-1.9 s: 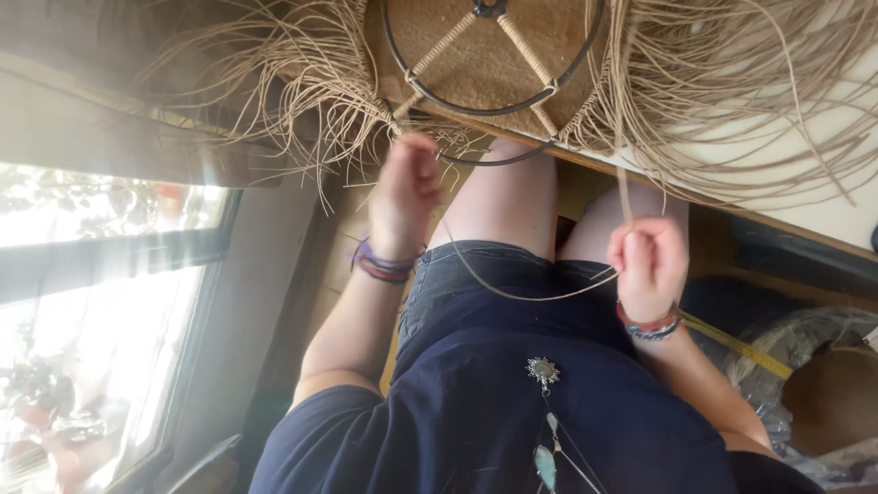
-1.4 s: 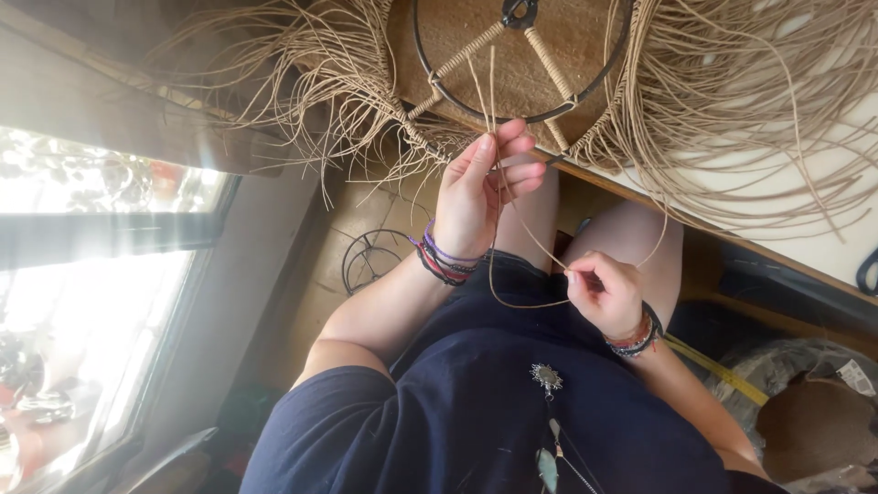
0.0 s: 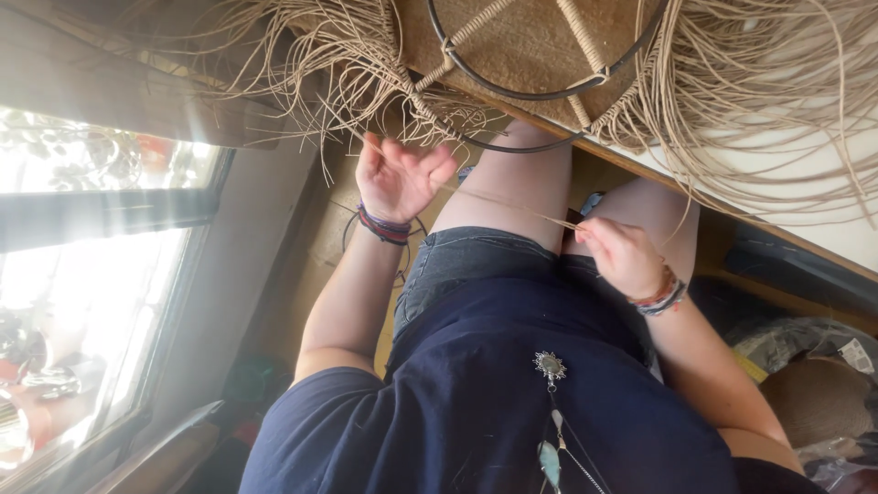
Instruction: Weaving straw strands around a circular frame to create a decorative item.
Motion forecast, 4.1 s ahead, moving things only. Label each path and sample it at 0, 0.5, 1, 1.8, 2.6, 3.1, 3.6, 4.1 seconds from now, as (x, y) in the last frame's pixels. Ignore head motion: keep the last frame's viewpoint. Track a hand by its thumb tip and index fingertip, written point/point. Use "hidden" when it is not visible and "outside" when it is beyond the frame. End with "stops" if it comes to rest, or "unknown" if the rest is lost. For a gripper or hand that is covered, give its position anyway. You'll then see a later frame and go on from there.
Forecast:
tan straw strand: (510, 206) (526, 223) (545, 167) (545, 169) (525, 162) (524, 154) (509, 165) (447, 140)
left hand: (365, 141)/(387, 149) (499, 157)/(506, 129) (554, 245)/(551, 239) (499, 171)/(505, 129) (467, 91)/(472, 137) (445, 63)/(451, 107) (456, 177)/(461, 215) (430, 161)/(415, 183)
right hand: (582, 233)/(577, 239) (531, 138)/(523, 132) (543, 201)/(526, 183) (551, 187)/(537, 192) (532, 176)/(541, 193) (534, 186)/(553, 204) (535, 178)/(531, 166) (488, 147)/(520, 150)

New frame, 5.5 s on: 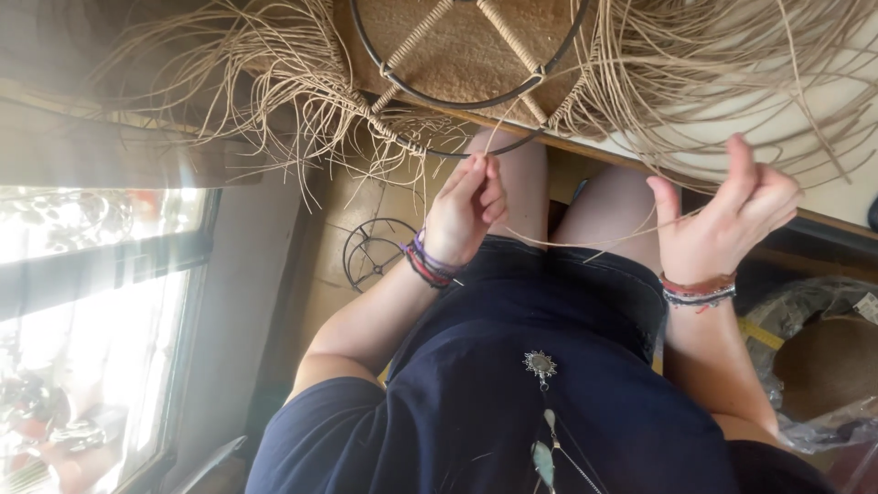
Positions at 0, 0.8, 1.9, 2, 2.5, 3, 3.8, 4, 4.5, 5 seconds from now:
tan straw strand: (551, 244) (570, 302) (535, 200) (574, 188) (560, 192) (507, 193) (530, 280) (512, 213) (510, 163) (505, 248)
left hand: (484, 160)/(492, 177) (503, 207)/(503, 165) (527, 121)/(557, 148) (519, 115)/(564, 127) (535, 144)/(576, 174) (369, 91)/(388, 109) (469, 187)/(485, 166) (483, 168)/(481, 122) (511, 241)/(510, 231) (535, 154)/(530, 146)
right hand: (650, 185)/(736, 138) (702, 213)/(674, 194) (551, 219)/(534, 228) (584, 208)/(566, 212) (564, 200)/(552, 197) (578, 243)/(567, 250) (590, 191)/(569, 200) (505, 144)/(499, 137) (530, 190)/(511, 188) (523, 189)/(526, 193)

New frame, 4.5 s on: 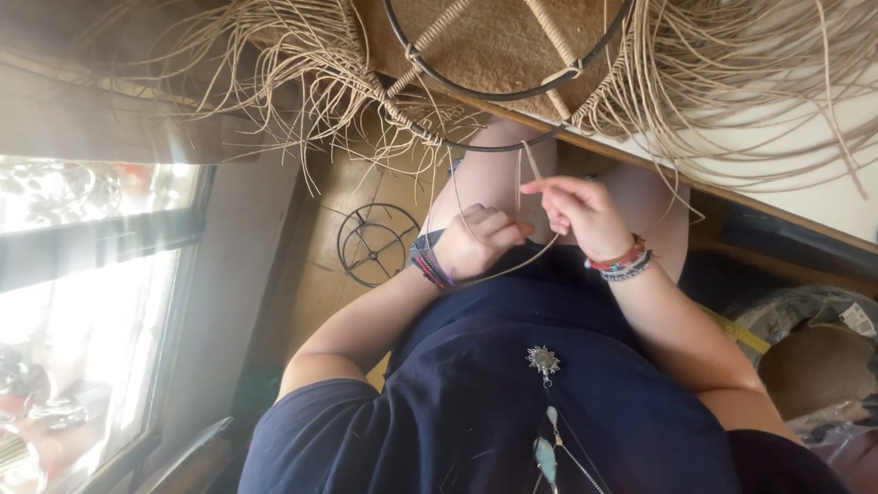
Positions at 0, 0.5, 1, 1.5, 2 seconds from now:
tan straw strand: (530, 162) (519, 249) (524, 169) (507, 169) (504, 154)
left hand: (526, 242)/(524, 232) (561, 156)/(556, 147) (503, 185)/(507, 148) (482, 205)/(511, 197) (417, 73)/(427, 118)
right hand: (549, 191)/(528, 188) (539, 189)/(542, 194) (533, 193)/(522, 193) (518, 189)/(509, 186) (515, 179)/(537, 197)

